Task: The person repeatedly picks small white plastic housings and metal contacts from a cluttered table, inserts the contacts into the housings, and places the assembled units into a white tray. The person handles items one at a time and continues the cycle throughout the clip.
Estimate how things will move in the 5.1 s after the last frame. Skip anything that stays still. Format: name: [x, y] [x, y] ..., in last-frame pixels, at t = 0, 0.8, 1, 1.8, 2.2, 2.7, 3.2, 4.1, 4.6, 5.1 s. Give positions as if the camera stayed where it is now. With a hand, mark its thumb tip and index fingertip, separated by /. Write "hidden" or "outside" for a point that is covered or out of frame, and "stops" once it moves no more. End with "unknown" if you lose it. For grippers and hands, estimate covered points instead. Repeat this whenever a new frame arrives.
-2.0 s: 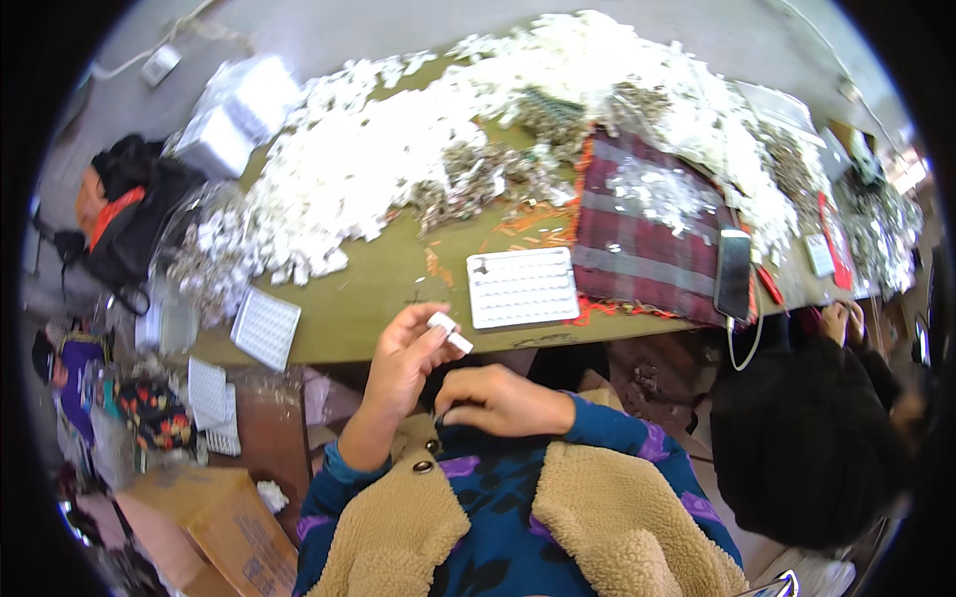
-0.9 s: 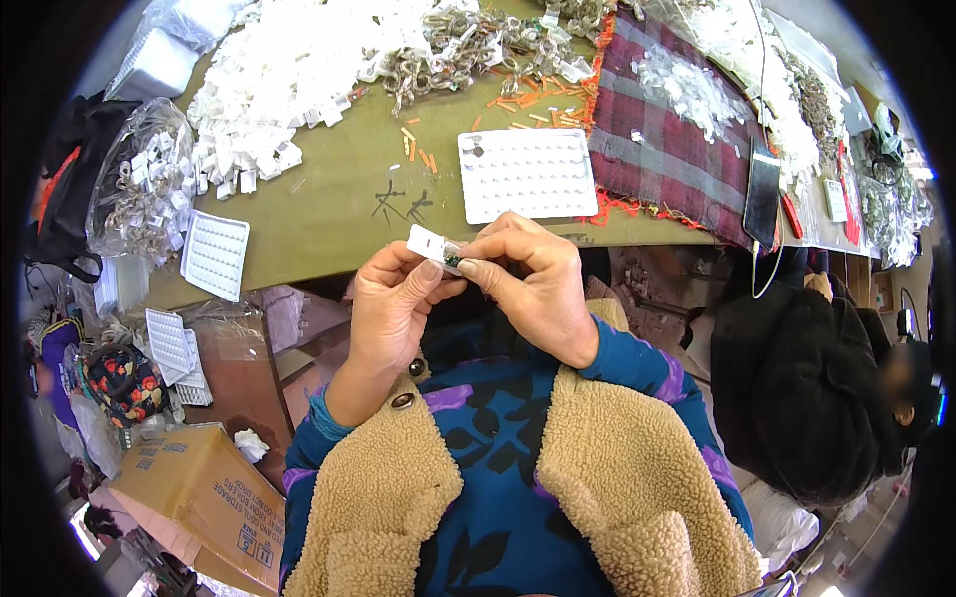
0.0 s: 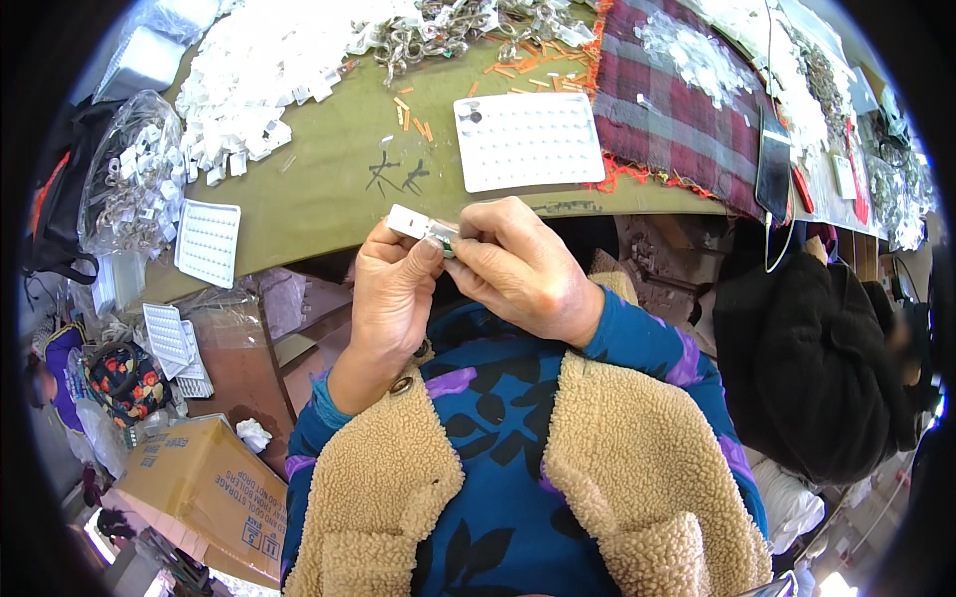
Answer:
white plastic housing: [420, 227] [417, 262] [410, 255] [430, 252] [415, 247] [421, 250] [446, 224] [412, 184] [421, 190] [421, 218]
metal keychain with contact insert: [450, 245] [458, 254] [458, 258] [469, 263] [461, 265] [501, 314] [457, 256] [449, 207] [457, 244] hidden
small silver button cell: [475, 116] [475, 116] [475, 116] [475, 116] [475, 116] [475, 116] [475, 116] [476, 117] [426, 201] [405, 234]
left hand: [430, 243]/[431, 222] [444, 269]/[417, 252] [431, 267]/[414, 248] [449, 261]/[429, 249] [435, 259]/[416, 246] [428, 260]/[432, 241] [443, 247]/[453, 231] [401, 201]/[421, 179] [409, 212]/[424, 189] [404, 243]/[421, 217]
right hand: [460, 269]/[465, 253] [473, 260]/[473, 255] [463, 268]/[465, 262] [481, 267]/[478, 265] [470, 274]/[477, 265] [469, 268]/[469, 268] [464, 259]/[458, 241] [509, 135]/[490, 110] [451, 210]/[442, 192] [441, 230]/[420, 212]

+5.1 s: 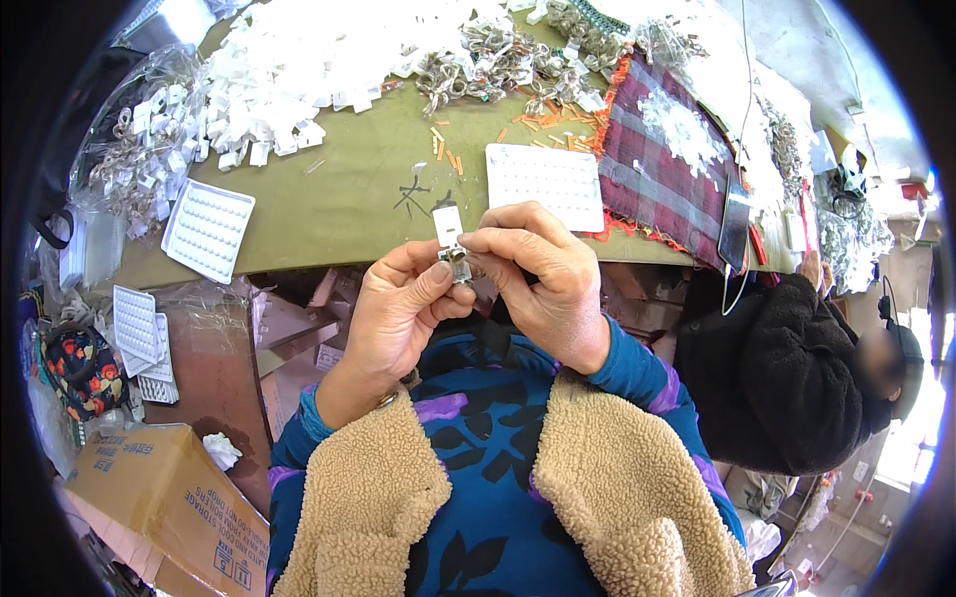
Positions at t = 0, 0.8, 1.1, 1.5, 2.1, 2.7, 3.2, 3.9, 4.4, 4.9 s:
white plastic housing: [451, 243] [454, 241] [427, 228] [433, 225] [445, 227] [433, 267] [440, 281] [484, 283] stops
metal keychain with contact insert: hidden hidden [462, 259] [469, 247] hidden hidden hidden [512, 286] [502, 285] [501, 284]
left hand: [433, 264]/[450, 242] [438, 262]/[452, 246] [419, 241]/[434, 228] [428, 238]/[442, 226] [431, 243]/[446, 234] [435, 280]/[442, 271] [409, 266]/[438, 264] [467, 265]/[486, 259] [460, 263]/[475, 258] [460, 262]/[476, 259]
right hand: [478, 256]/[468, 235] [478, 285]/[456, 237] [503, 220]/[499, 182] [525, 171]/[510, 146] [459, 246]/[456, 231] [442, 250]/[438, 250] [460, 310]/[452, 278] [641, 187]/[644, 178] [656, 169]/[656, 169] [655, 173]/[652, 158]

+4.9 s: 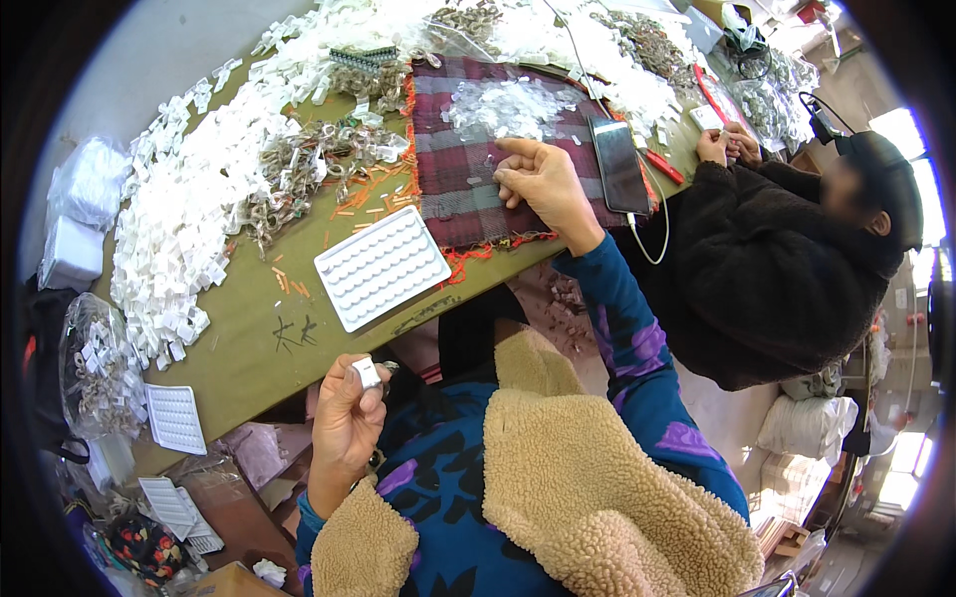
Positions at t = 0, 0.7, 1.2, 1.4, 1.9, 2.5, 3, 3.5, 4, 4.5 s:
white plastic housing: [366, 373] [347, 383] [348, 379] [356, 381] [352, 383] [355, 383] [315, 326] [317, 299] [326, 324] [289, 339]
metal keychain with contact insert: [388, 369] hidden hidden hidden hidden hidden [279, 310] [271, 314] [263, 318] [255, 322]
empty white plastic tray: [382, 267] [382, 267] [382, 267] [382, 267] [382, 267] [382, 267] [381, 265] [377, 264] [426, 266] [460, 201]
small clear plastic piece: [494, 145] [349, 370] [358, 367] [361, 366] [355, 370] hidden hidden hidden hidden hidden
left hand: [343, 370]/[357, 358] [327, 384]/[342, 361] [335, 379]/[344, 362] [340, 380]/[350, 360] [336, 384]/[347, 365] [342, 385]/[349, 368] [330, 313]/[323, 319] [327, 290]/[324, 302] [342, 307]/[339, 316] [296, 320]/[297, 310]
right hand: [498, 171]/[492, 156] [357, 374]/[352, 365] [359, 364]/[354, 364] [366, 360]/[361, 357] [359, 370]/[359, 365] [373, 373]/[367, 369] [433, 244]/[442, 233] [422, 251]/[427, 232] [457, 239]/[456, 207] [504, 191]/[511, 167]

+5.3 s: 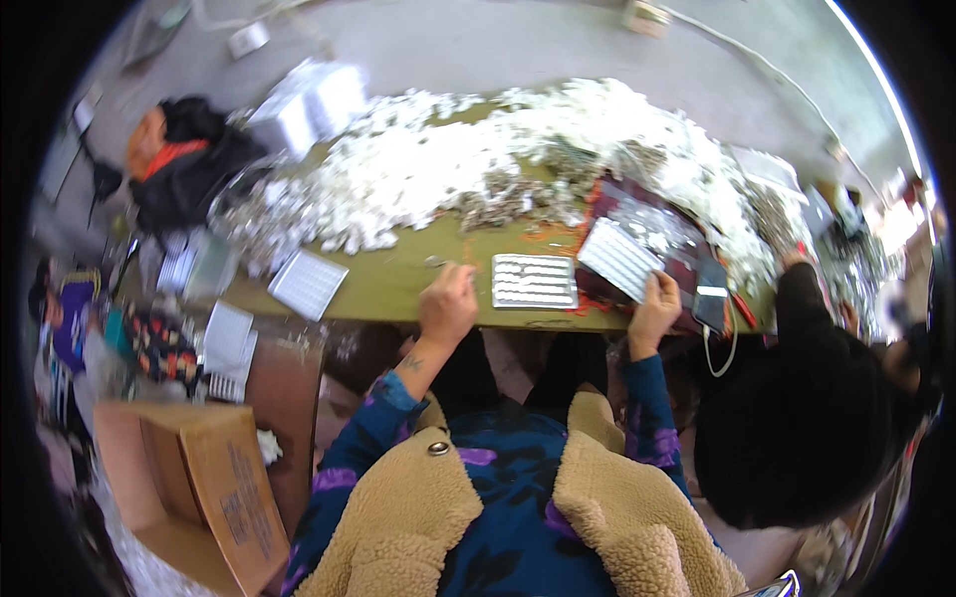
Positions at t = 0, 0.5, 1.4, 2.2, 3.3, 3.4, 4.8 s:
white plastic housing: hidden hidden hidden [380, 320] [439, 328] [441, 328] hidden
metal keychain with contact insert: [435, 261] [295, 334] [275, 288] [367, 300] hidden hidden hidden
empty white plastic tray: [620, 258] [331, 282] [311, 277] stops
metal keychain with contact insert: hidden hidden [466, 225] [461, 185] [468, 325] [468, 325] [489, 339]
left hand: [466, 281]/[469, 273] [331, 325]/[333, 313] [310, 280]/[311, 270] [396, 307]/[399, 300] [459, 324]/[460, 325] [458, 323]/[460, 326] [390, 255]/[386, 241]
right hand: [652, 275]/[651, 270] [351, 285]/[355, 277] [470, 228]/[469, 225] [462, 175]/[461, 173] [481, 340]/[476, 321] [481, 341]/[475, 326] [498, 344]/[499, 339]

